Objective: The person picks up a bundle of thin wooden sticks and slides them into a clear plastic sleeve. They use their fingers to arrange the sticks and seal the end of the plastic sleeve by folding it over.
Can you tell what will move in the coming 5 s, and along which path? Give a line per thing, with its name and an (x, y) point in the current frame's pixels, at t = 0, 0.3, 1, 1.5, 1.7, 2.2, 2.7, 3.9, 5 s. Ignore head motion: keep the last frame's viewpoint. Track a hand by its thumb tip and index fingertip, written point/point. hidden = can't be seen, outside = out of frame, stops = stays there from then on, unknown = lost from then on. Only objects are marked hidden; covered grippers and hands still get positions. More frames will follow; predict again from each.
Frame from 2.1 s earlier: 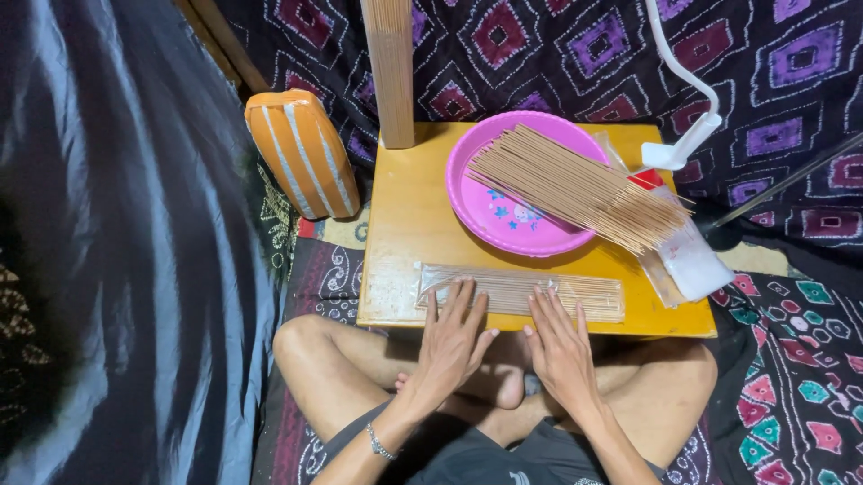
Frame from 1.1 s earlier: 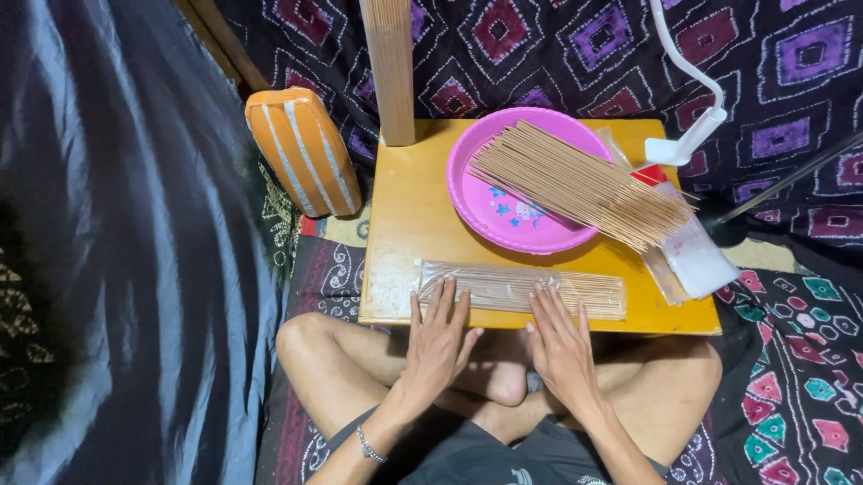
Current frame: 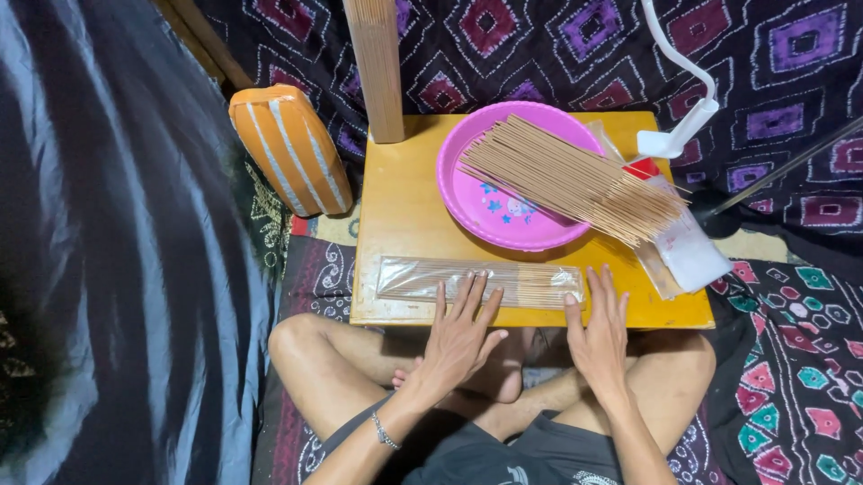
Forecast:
clear plastic sleeve of wooden sticks: (480, 283) (480, 283) (479, 284) (478, 285) (478, 285) (477, 285) (474, 285) (503, 283) (505, 282)
left hand: (506, 331)/(501, 289) (505, 332)/(502, 291) (503, 333)/(501, 294) (504, 333)/(502, 294) (503, 333)/(501, 294) (503, 332)/(501, 294) (502, 331)/(499, 292) (472, 335)/(473, 286) (469, 334)/(472, 285)
right hand: (570, 297)/(586, 268) (563, 298)/(581, 267) (589, 283)/(596, 261) (583, 288)/(589, 264) (593, 286)/(600, 265) (588, 292)/(593, 269) (583, 299)/(579, 274) (496, 332)/(507, 290) (490, 335)/(499, 291)

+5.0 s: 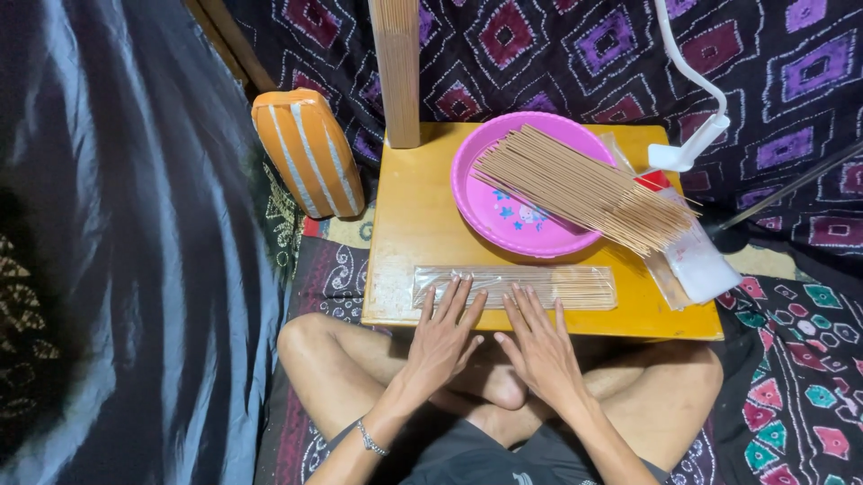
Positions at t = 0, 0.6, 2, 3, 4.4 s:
clear plastic sleeve of wooden sticks: (514, 287) (514, 287) (515, 289) (521, 267) (521, 267)
left hand: (477, 338)/(482, 289) (479, 339)/(483, 290) (494, 345)/(491, 297) (575, 221)/(579, 207) (529, 273)/(526, 271)
right hand: (498, 340)/(508, 296) (499, 341)/(510, 293) (516, 337)/(531, 294) (599, 233)/(602, 222) (559, 285)/(560, 273)

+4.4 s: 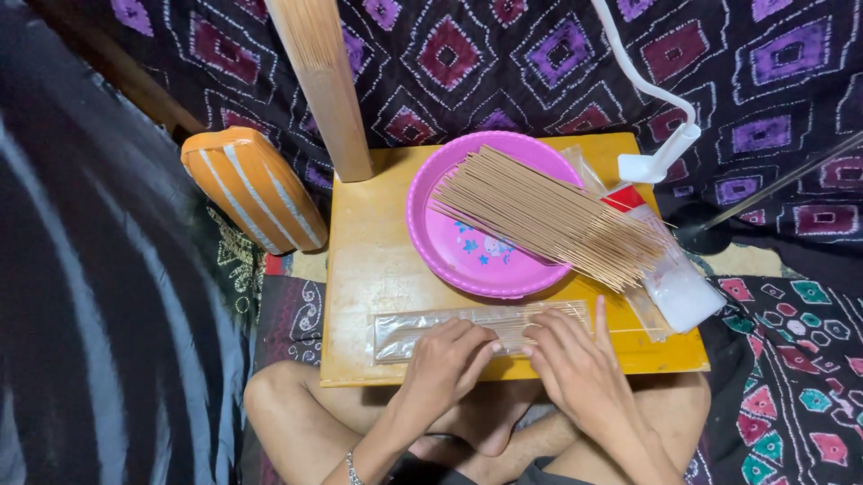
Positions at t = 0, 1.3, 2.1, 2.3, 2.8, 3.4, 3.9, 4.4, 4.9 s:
clear plastic sleeve of wooden sticks: (481, 331) (479, 338) (425, 338) stops
single thin wooden stick: (564, 330) (631, 387) (672, 415) (658, 401) (626, 368) (632, 360) (634, 360) (638, 362) (627, 375)
left hand: (493, 346)/(491, 343) (489, 395)/(481, 342) (477, 381)/(460, 328) (476, 381)/(459, 328) (475, 382)/(459, 330) (475, 382)/(457, 329) (474, 375)/(459, 329) (470, 372)/(456, 329) (467, 368)/(453, 327)
right hand: (529, 352)/(530, 336) (535, 363)/(537, 352) (568, 351)/(563, 328) (549, 363)/(537, 342) (537, 359)/(529, 347) (541, 358)/(535, 348) (539, 356)/(528, 352) (542, 351)/(532, 346) (544, 343)/(530, 337)

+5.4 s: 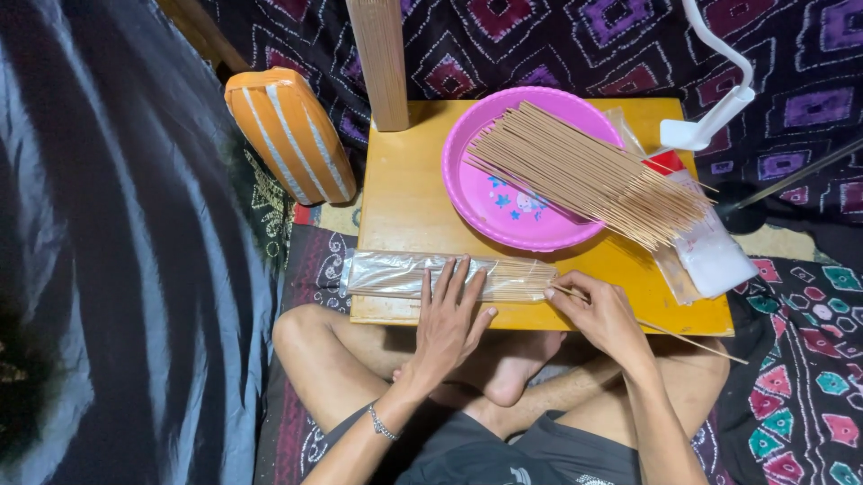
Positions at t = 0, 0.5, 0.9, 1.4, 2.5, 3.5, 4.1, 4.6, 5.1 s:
single thin wooden stick: (645, 323) (692, 339) (670, 310) (641, 305) (586, 290) (541, 287) (506, 283) (471, 282) hidden
right hand: (552, 298)/(552, 296) (587, 289)/(573, 287) (568, 298)/(560, 289) (596, 302)/(593, 298) (579, 297)/(575, 288) (574, 296)/(571, 289) (594, 295)/(589, 290) (569, 296)/(566, 290) (584, 303)/(582, 288)

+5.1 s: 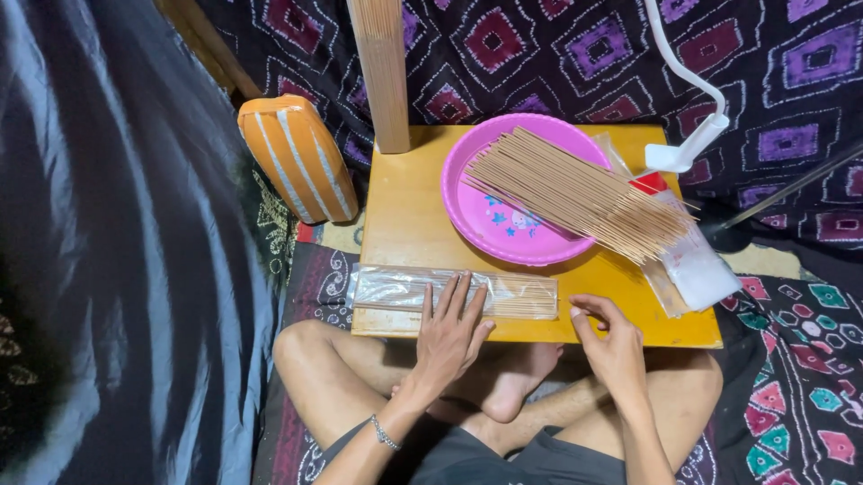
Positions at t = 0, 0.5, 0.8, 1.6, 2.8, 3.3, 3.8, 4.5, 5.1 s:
clear plastic sleeve of wooden sticks: (454, 292) (454, 292) (462, 293) (473, 301) (463, 320) (475, 322) (514, 304) stops
left hand: (493, 322)/(487, 289) (493, 322)/(482, 284) (497, 329)/(498, 298) (470, 314)/(461, 307) (447, 307)/(450, 284) (451, 307)/(451, 289) (497, 354)/(482, 308) (487, 347)/(481, 301) (480, 343)/(472, 297)
right hand: (575, 315)/(573, 301) (559, 324)/(575, 297) (521, 315)/(518, 282) (481, 331)/(476, 298) (463, 326)/(456, 300) (484, 324)/(465, 301) (512, 318)/(505, 288) (487, 338)/(504, 290) (488, 336)/(503, 291)

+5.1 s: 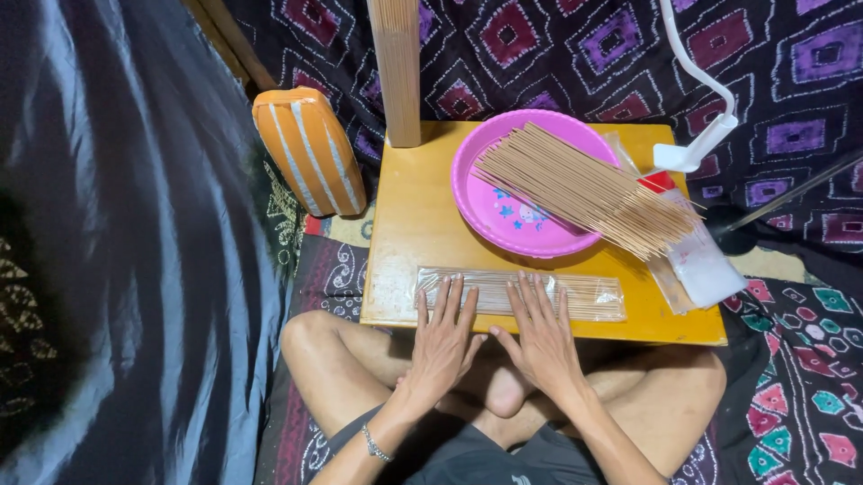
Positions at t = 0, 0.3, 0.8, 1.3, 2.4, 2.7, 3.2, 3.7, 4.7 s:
clear plastic sleeve of wooden sticks: (519, 294) (517, 294) (516, 294) (514, 295) (512, 294) (505, 291) (488, 289) (486, 289) (499, 292)
left hand: (483, 336)/(477, 290) (491, 340)/(493, 294) (475, 337)/(467, 290) (477, 344)/(475, 297) (472, 344)/(473, 303) (510, 337)/(504, 293) (504, 329)/(492, 286) (505, 325)/(492, 281) (496, 322)/(491, 280)
right hand: (491, 329)/(508, 285) (500, 328)/(516, 283) (505, 330)/(520, 287) (505, 332)/(509, 290) (510, 337)/(513, 305) (529, 330)/(535, 296) (572, 308)/(598, 277) (587, 285)/(605, 261) (504, 318)/(508, 285)

